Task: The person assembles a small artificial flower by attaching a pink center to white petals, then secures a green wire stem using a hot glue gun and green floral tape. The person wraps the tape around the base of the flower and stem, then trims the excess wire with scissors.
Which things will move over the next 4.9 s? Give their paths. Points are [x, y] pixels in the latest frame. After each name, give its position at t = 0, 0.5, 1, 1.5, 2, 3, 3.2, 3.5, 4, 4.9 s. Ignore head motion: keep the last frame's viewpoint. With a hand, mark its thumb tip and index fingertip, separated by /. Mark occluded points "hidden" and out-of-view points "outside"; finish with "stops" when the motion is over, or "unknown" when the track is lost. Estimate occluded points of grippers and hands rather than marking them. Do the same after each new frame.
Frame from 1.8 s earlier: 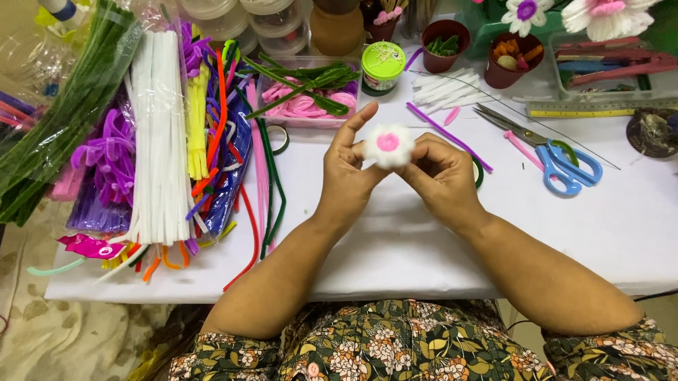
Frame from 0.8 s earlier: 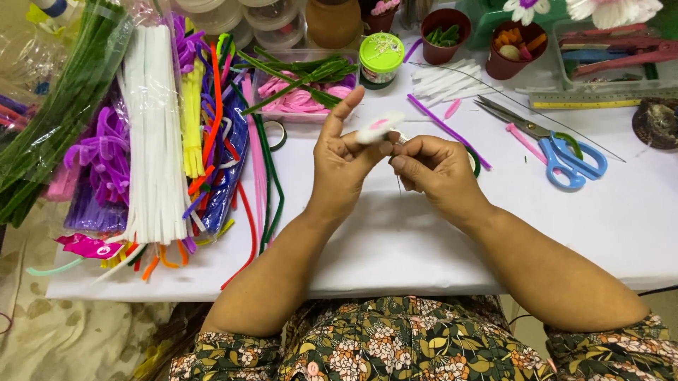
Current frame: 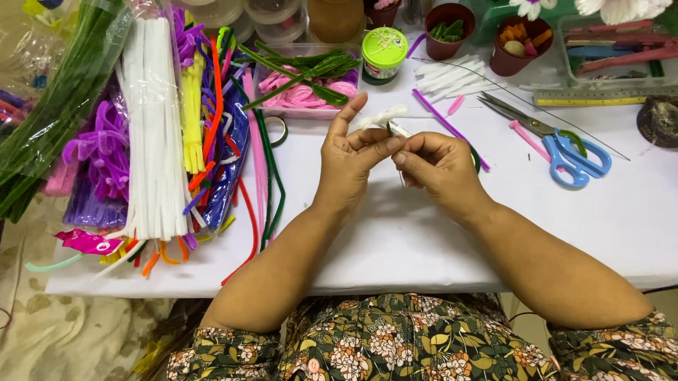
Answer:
white and pink flower with wire stem: [385, 117] [389, 114] [380, 113] [388, 106] [378, 109] [379, 96] [376, 97] [375, 93] [370, 91] [360, 82]
left hand: [399, 142]/[365, 96] [403, 144]/[372, 96] [402, 144]/[370, 93] [403, 144]/[362, 90] [402, 145]/[371, 91] [405, 145]/[374, 87] [396, 139]/[372, 83] [398, 145]/[369, 95] [397, 147]/[371, 97] [398, 142]/[382, 103]

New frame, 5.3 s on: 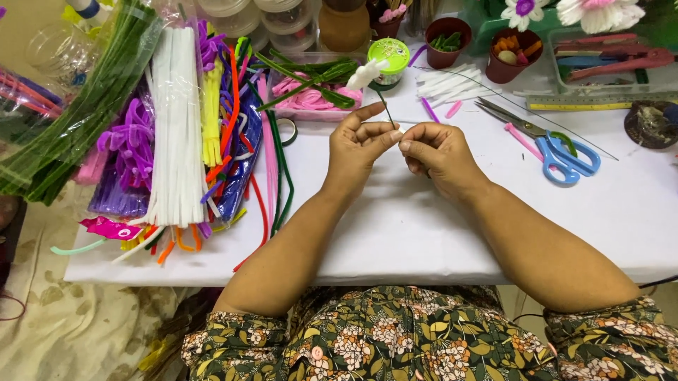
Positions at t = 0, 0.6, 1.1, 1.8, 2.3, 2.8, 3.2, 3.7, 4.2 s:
white and pink flower with wire stem: [368, 75] [369, 71] [357, 62] [352, 50] [378, 58] [322, 97] [300, 110] [307, 116] [310, 116]
green floral tape roll: hidden hidden [441, 154] [441, 154] [441, 154] [437, 142] stops
blue hot glue gun: [672, 113] [672, 113] [672, 113] [672, 113] [672, 113] [561, 149] [496, 170] [469, 169] [467, 167]
left hand: [399, 135]/[382, 101] [401, 137]/[383, 105] [381, 128]/[360, 93] [375, 121]/[358, 89] [380, 122]/[380, 111] [372, 111]/[368, 115] [383, 123]/[376, 121] [390, 129]/[383, 126] [392, 130]/[384, 128]
right hand: [400, 145]/[402, 146] [400, 144]/[401, 141] [490, 134]/[484, 126] [509, 166]/[508, 156] unknown

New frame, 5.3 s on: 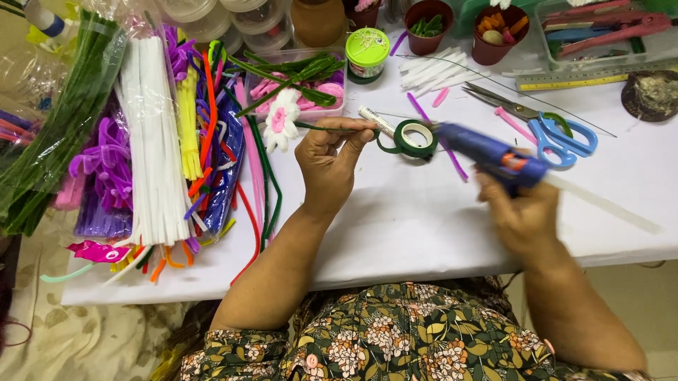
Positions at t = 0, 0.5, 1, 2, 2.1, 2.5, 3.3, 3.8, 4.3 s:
white and pink flower with wire stem: [282, 121] [271, 113] [275, 114] [315, 89] [325, 84] [327, 91] [345, 62] [334, 80] [339, 92]
blue hot glue gun: [490, 157] [555, 134] outside stops
left hand: [371, 131]/[364, 128] [362, 122]/[355, 123] [363, 121]/[355, 121] [378, 129]/[373, 126] [380, 131]/[379, 127] [378, 132]/[381, 128] [379, 130]/[379, 123] [381, 134]/[378, 126] [382, 133]/[381, 129]

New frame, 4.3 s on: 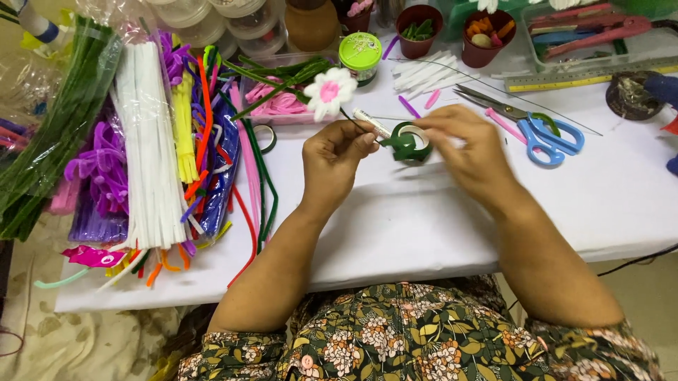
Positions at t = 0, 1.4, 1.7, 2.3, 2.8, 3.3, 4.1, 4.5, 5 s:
white and pink flower with wire stem: [331, 93] [330, 70] [309, 66] [302, 65] [313, 65] [306, 63] [393, 89] [418, 78] [428, 70]
blue-handled scissors: [528, 123] [528, 118] [524, 128] [418, 220] [412, 203] [414, 195] [412, 186] stops
short green pipe cleaner piece: [548, 120] [470, 76] [450, 103] stops
left hand: [373, 133]/[372, 129] [359, 130]/[361, 122] [346, 122]/[347, 116] [340, 116]/[340, 108] [349, 119]/[348, 111] [345, 119]/[345, 110] [391, 158]/[397, 153] [401, 163]/[403, 168] [405, 163]/[409, 170]
right hand: [425, 129]/[415, 124] [546, 150]/[552, 124] [551, 157]/[552, 149] [433, 266]/[428, 263] [418, 243]/[428, 243] [441, 222]/[437, 202] [391, 126]/[381, 126] [408, 115]/[405, 117] [417, 119]/[405, 120]

